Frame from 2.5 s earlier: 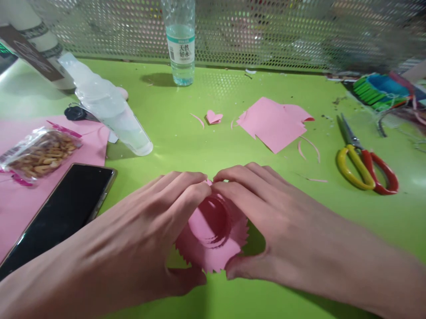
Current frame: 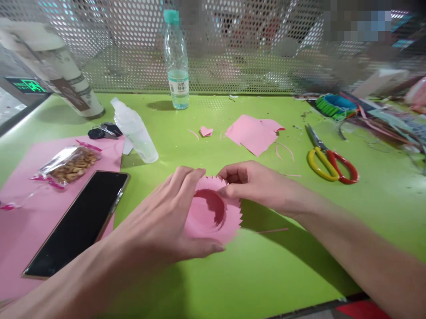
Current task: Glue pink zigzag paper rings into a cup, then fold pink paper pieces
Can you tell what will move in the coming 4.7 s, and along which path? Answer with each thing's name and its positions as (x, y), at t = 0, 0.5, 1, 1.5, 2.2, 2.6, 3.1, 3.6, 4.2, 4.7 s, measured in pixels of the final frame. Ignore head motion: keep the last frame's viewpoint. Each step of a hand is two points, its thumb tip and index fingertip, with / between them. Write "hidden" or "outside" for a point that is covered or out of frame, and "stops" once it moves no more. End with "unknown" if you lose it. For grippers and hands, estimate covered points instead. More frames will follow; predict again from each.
pink zigzag paper cup: (210, 213) (208, 214) (209, 203) (204, 185) (201, 173) (202, 169) (201, 190) (199, 195) (228, 235) (228, 235)
left hand: (214, 232)/(204, 173) (204, 190)/(204, 187) (200, 194)/(198, 192) (196, 182)/(196, 175) (197, 184)/(194, 161) (198, 185)/(191, 157) (192, 178)/(184, 163) (200, 194)/(197, 160) (231, 178)/(221, 153) (227, 183)/(220, 160)
right hand: (222, 196)/(221, 196) (217, 194)/(215, 189) (211, 180)/(216, 183) (210, 178)/(209, 178) (212, 192)/(208, 173) (212, 192)/(207, 168) (208, 199)/(208, 175) (225, 160)/(219, 162) (238, 148)/(232, 156) (236, 154)/(231, 157)

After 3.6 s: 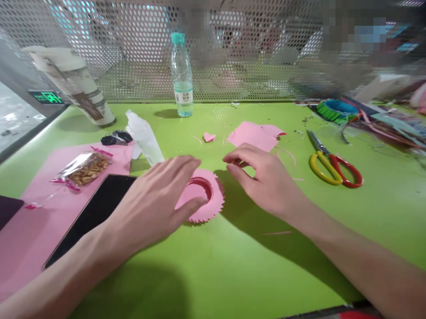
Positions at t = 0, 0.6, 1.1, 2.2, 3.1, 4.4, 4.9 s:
pink zigzag paper cup: (202, 195) (228, 229) stops
left hand: (203, 196)/(200, 164) (232, 180)/(223, 158) (229, 186)/(222, 164) (239, 177)/(230, 157) (237, 180)/(229, 156) unknown
right hand: (227, 164)/(221, 166) (239, 152)/(233, 160) (237, 158)/(232, 161) (244, 153)/(241, 152) (244, 154)/(240, 152) unknown

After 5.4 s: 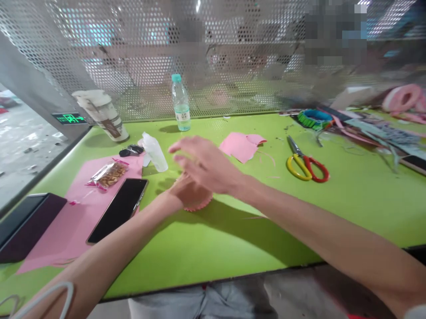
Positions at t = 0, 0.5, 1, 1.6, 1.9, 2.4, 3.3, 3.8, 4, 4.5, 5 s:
pink zigzag paper cup: (198, 202) (193, 192) (191, 189) (194, 174) (194, 174) (194, 176) (195, 176) (195, 176) (195, 177) stops
right hand: (174, 157)/(168, 158) (204, 174)/(208, 185) (200, 179)/(201, 178) (204, 177)/(204, 166) (210, 177)/(206, 168) (211, 179)/(206, 169) (211, 178)/(206, 169) (211, 178)/(206, 170) (211, 179)/(206, 171) (210, 180)/(205, 171) (205, 190)/(199, 162)

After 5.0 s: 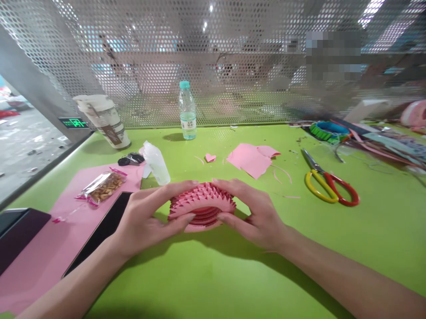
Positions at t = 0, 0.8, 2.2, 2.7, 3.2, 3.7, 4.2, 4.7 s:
left hand: (192, 210)/(199, 186) (199, 206)/(198, 183) (195, 195)/(195, 178) (193, 189)/(196, 179) (192, 187)/(193, 173) (193, 186)/(192, 175) (187, 190)/(182, 176) (203, 231)/(210, 193)
right hand: (216, 217)/(210, 181) (213, 213)/(207, 182) (213, 200)/(211, 179) (214, 197)/(212, 180) (222, 189)/(218, 174) (221, 188)/(218, 178) (227, 179)/(227, 177) (226, 179)/(226, 181)

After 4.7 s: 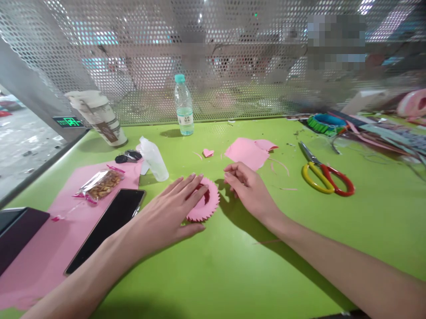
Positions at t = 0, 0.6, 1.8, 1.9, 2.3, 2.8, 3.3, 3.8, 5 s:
pink zigzag paper cup: (202, 199) (201, 199) (200, 198) (200, 198) (200, 192) (198, 192) (199, 213) (205, 210) (205, 203)
left hand: (203, 225)/(209, 188) (196, 216)/(194, 216) (190, 213)/(193, 215) (190, 212)/(193, 214) (192, 209)/(196, 208) (193, 208)/(196, 207) (194, 226)/(200, 219) (200, 217)/(204, 198) (194, 212)/(205, 210)
right hand: (224, 173)/(224, 175) (224, 174)/(223, 176) (223, 175)/(223, 175) (223, 175)/(223, 175) (223, 175)/(223, 175) (223, 176)/(223, 176) (206, 227)/(201, 204) (211, 213)/(211, 201) (209, 211)/(208, 207)

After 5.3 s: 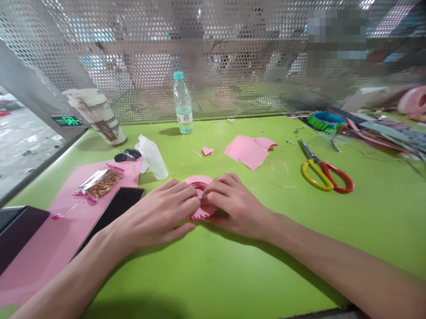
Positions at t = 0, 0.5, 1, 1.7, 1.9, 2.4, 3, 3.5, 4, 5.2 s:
pink zigzag paper ring: hidden hidden (199, 197) (190, 174) (182, 171) (180, 166) (210, 185) (263, 201) (250, 186) (250, 186)
translucent glue bottle: (153, 157) (153, 157) (153, 157) (153, 157) (153, 157) (153, 157) (153, 157) (151, 156) (147, 153) (245, 191)
left hand: (197, 216)/(194, 216) (197, 215)/(196, 216) (199, 214)/(198, 212) (187, 176)/(189, 173) (174, 167)/(177, 163) (160, 157)/(165, 155) (177, 171)/(182, 164) (164, 164)/(142, 139) (172, 167)/(162, 155) (205, 223)/(197, 171)
right hand: (201, 218)/(204, 206) (203, 221)/(204, 214) (204, 217)/(204, 209) (218, 181)/(211, 171) (218, 181)/(212, 172) (219, 178)/(215, 166) (228, 166)/(224, 161) (271, 183)/(269, 183) (229, 197)/(224, 205) (237, 192)/(246, 183)

